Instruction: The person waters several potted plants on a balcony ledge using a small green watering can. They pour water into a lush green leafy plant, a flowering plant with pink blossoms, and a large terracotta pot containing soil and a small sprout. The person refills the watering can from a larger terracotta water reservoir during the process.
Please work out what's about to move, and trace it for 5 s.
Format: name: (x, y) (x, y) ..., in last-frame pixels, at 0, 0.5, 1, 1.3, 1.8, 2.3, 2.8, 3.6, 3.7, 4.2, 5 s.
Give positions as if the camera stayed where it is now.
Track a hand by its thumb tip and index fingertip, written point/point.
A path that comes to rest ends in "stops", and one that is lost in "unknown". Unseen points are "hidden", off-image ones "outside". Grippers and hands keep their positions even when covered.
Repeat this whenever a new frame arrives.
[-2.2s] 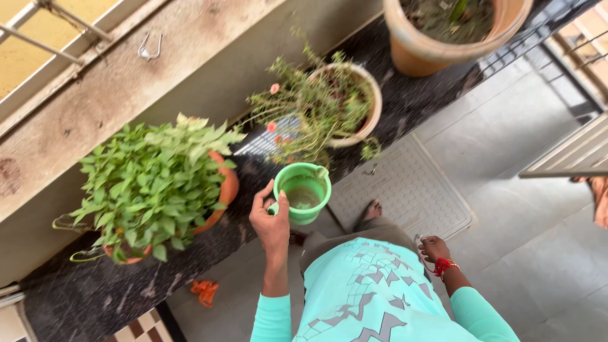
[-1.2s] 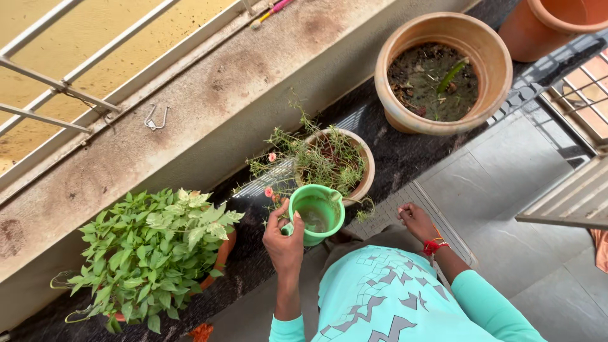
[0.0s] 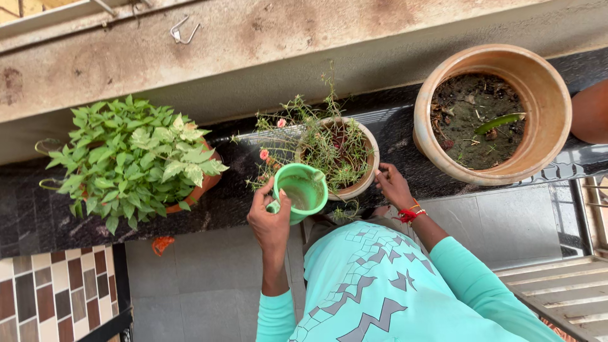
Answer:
left hand: (284, 193)/(271, 176) (289, 187)/(278, 171) (293, 185)/(283, 168) stops

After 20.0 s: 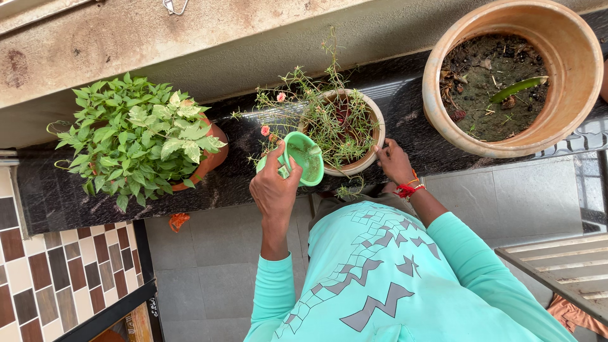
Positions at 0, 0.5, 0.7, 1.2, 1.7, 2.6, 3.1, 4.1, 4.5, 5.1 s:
small green plastic watering mug: (300, 159) (305, 160) (308, 162) (317, 170) (318, 160) (413, 151) (442, 144) (470, 114) (477, 113) (474, 110)
left hand: (292, 159)/(281, 143) (293, 162)/(279, 145) (295, 165)/(281, 149) (296, 174)/(282, 161) (295, 161)/(284, 144) (391, 151)/(378, 135) (423, 147)/(404, 133) (452, 112)/(437, 92) (462, 111)/(446, 90) (463, 107)/(449, 85)
right hand: (374, 147)/(382, 142) (375, 148)/(383, 143) (373, 149)/(379, 146) (366, 150)/(370, 148) (395, 176)/(392, 178) (542, 144)/(537, 148) (536, 135)/(534, 135) (566, 116)/(560, 106) (542, 122)/(550, 113) (543, 120)/(550, 114)

